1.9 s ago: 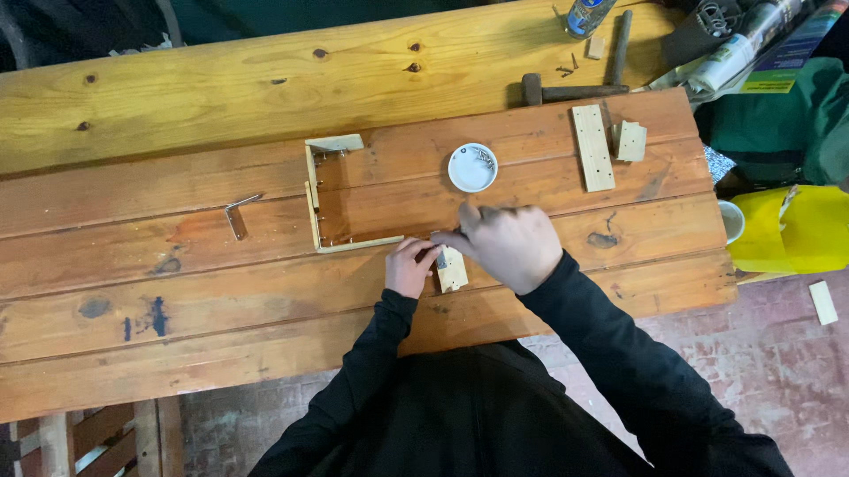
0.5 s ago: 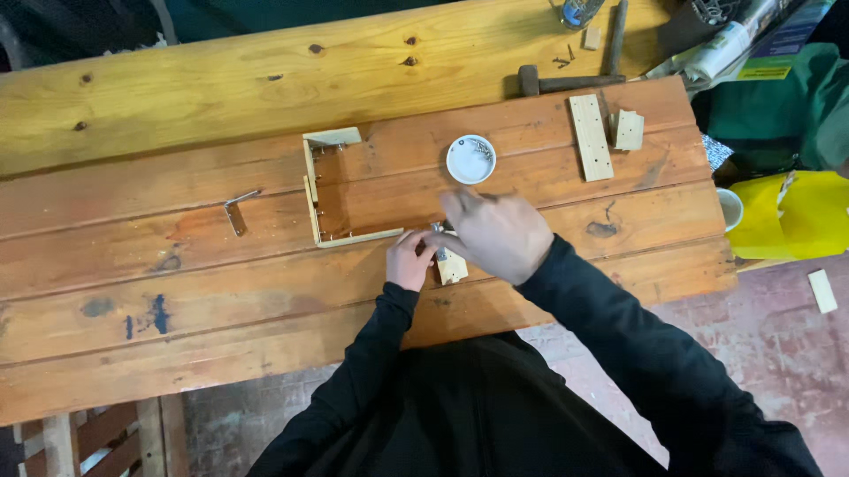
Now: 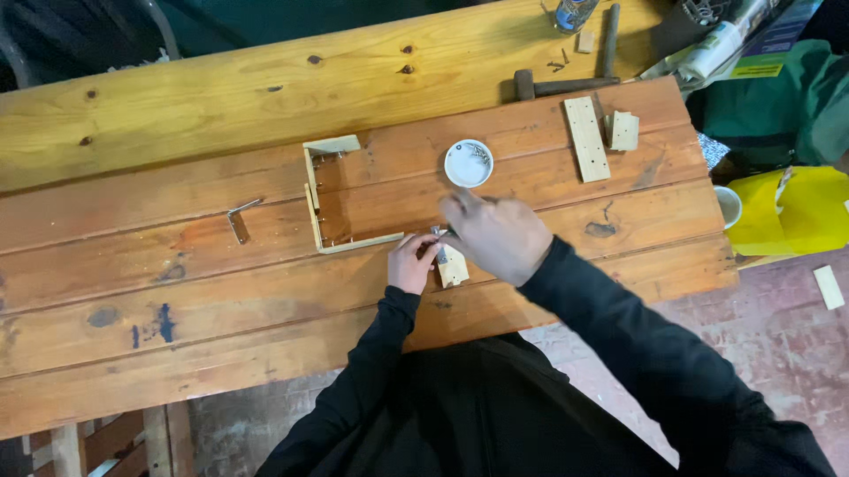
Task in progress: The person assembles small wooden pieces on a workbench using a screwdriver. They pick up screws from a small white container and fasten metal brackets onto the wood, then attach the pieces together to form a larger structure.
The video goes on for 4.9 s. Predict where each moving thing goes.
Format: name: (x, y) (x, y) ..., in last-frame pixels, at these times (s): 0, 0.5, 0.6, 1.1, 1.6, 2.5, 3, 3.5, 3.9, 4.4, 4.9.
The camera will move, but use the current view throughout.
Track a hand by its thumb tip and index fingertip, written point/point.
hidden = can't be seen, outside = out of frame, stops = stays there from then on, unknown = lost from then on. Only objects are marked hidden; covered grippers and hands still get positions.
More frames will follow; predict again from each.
screwdriver with black and green handle: (462, 227) (455, 238) (460, 229) (451, 232) (498, 240) (608, 213) (597, 215) stops
short wooden piece with metal bracket: (451, 262) (448, 264) (452, 261) (448, 270) (452, 259) (482, 287) (478, 291) (478, 291) (478, 291) (458, 297) (428, 257)
long wooden plank with drilled holes: (586, 139) (586, 139) (586, 139) (586, 139) (586, 139) (586, 139) (593, 149) (474, 243) (474, 246) stops
left hand: (440, 247)/(438, 239) (440, 247)/(439, 241) (441, 246)/(439, 240) (436, 247)/(435, 240) (444, 245)/(441, 239) (490, 271)/(493, 274) (483, 263)/(488, 255) (435, 263)/(426, 250) (444, 283)/(433, 267) (453, 321)/(439, 287) (441, 277)/(422, 242)
right hand: (445, 230)/(460, 223) (455, 234)/(473, 225) (451, 240)/(463, 222) (449, 227)/(458, 235) (474, 231)/(502, 235) (595, 213)/(616, 209) (588, 189)/(606, 195) (510, 257)/(518, 225) (509, 255)/(510, 237) (499, 270)/(499, 265) (460, 242)/(456, 230)

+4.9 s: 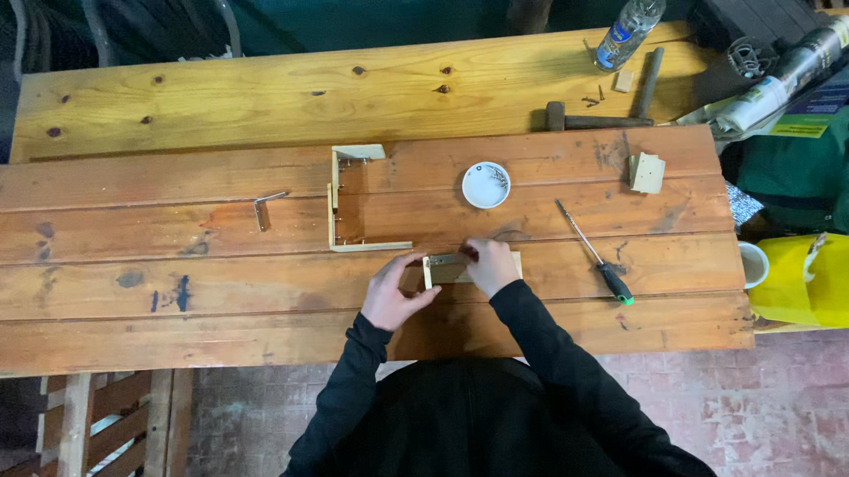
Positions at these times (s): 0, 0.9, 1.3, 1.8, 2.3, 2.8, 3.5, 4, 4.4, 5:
short wooden piece with metal bracket: (432, 270) (459, 233) stops
long wooden plank with drilled holes: (467, 272) (454, 287) stops
left hand: (437, 291)/(424, 254) (453, 269)/(449, 252) (457, 264)/(455, 252) (456, 266)/(459, 248) (456, 267)/(458, 248) (454, 267)/(461, 248) (459, 271)/(462, 249) (458, 263)/(458, 253) (456, 264)/(459, 253) (451, 269)/(461, 252)
right hand: (465, 260)/(463, 248) (467, 264)/(470, 262) (466, 263)/(469, 260) (468, 261)/(469, 260) (469, 260)/(469, 259) (470, 259)/(471, 258) (479, 240)/(480, 241) (498, 179)/(497, 177) (469, 268)/(467, 264) (465, 267)/(467, 262)

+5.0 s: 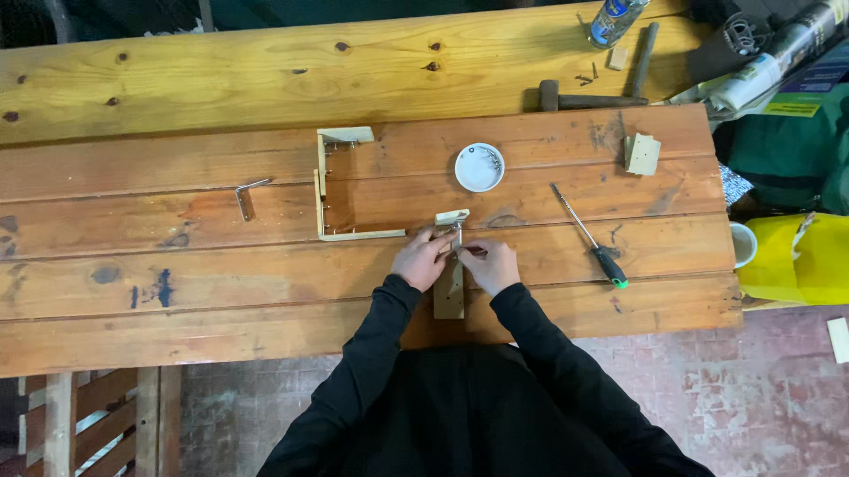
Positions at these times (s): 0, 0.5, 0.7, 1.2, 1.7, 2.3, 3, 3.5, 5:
screwdriver with black and green handle: (592, 240) (592, 240) (592, 240) (596, 260) (514, 248) (510, 247) (487, 234) (474, 243) (487, 242)
right hand: (460, 253)/(461, 248) (457, 254)/(463, 252) (508, 252)/(523, 245) (587, 265)/(613, 242) (495, 242)/(516, 232) (495, 242)/(516, 234) (478, 228)/(507, 229) (475, 251)/(483, 242) (473, 247)/(501, 236)

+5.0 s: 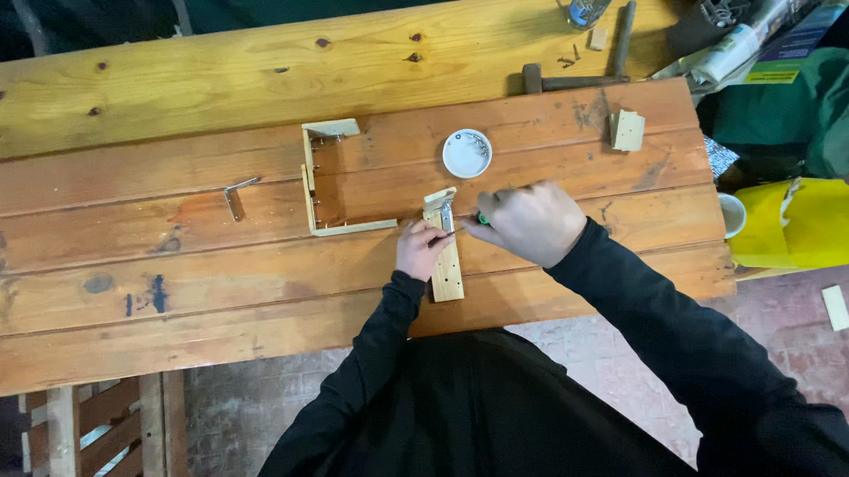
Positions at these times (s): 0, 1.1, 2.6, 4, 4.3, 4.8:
screwdriver with black and green handle: (479, 220) (465, 218) (455, 212) (531, 209) stops
right hand: (465, 226)/(493, 213) (467, 223)/(476, 222) (458, 208)/(460, 217) (497, 170)/(501, 166) (472, 141)/(472, 143) (467, 216)/(465, 211)

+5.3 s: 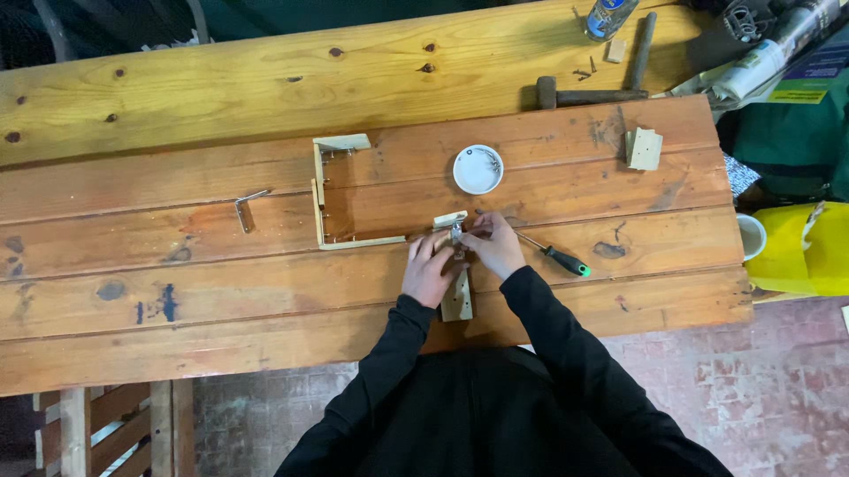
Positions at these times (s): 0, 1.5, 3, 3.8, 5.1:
screwdriver with black and green handle: (544, 248) (544, 248) (572, 258) (497, 255) (490, 239)
long wooden plank with drilled holes: (454, 274) (435, 277) (450, 277) stops
left hand: (461, 264)/(453, 251) (482, 313)/(492, 312) (455, 245)/(454, 237) stops
right hand: (463, 234)/(477, 224) (453, 235)/(469, 226) (574, 263)/(591, 243) (486, 239)/(501, 231) (488, 226)/(513, 219)

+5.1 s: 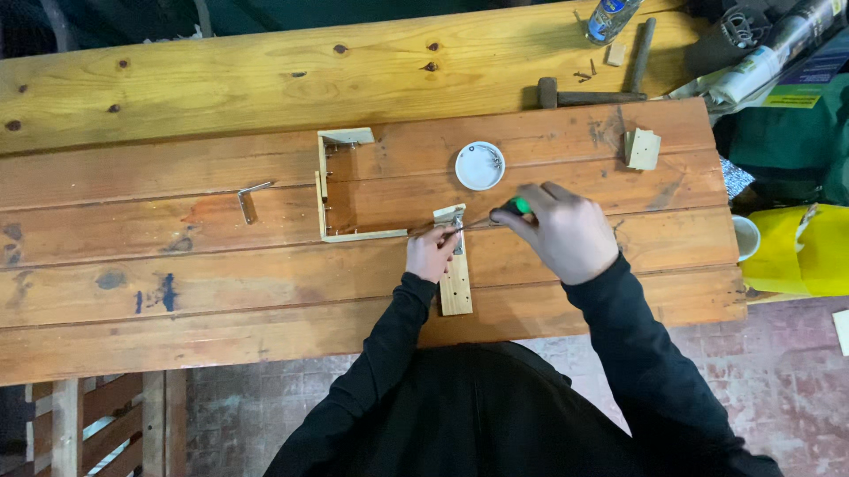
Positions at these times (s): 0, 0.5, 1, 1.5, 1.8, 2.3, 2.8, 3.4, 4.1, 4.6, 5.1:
screwdriver with black and green handle: (504, 212) (478, 221) (488, 213) (473, 213) (472, 213) (487, 204) (479, 204) (491, 218) (488, 209) stops
right hand: (494, 213)/(519, 206) (466, 226)/(487, 219) (478, 218)/(506, 207) (469, 219)/(482, 205) (466, 221)/(476, 193) (487, 205)/(494, 183) (477, 207)/(496, 200) (479, 221)/(492, 196) (485, 214)/(485, 204) (484, 217)/(475, 196) (477, 217)/(476, 198)

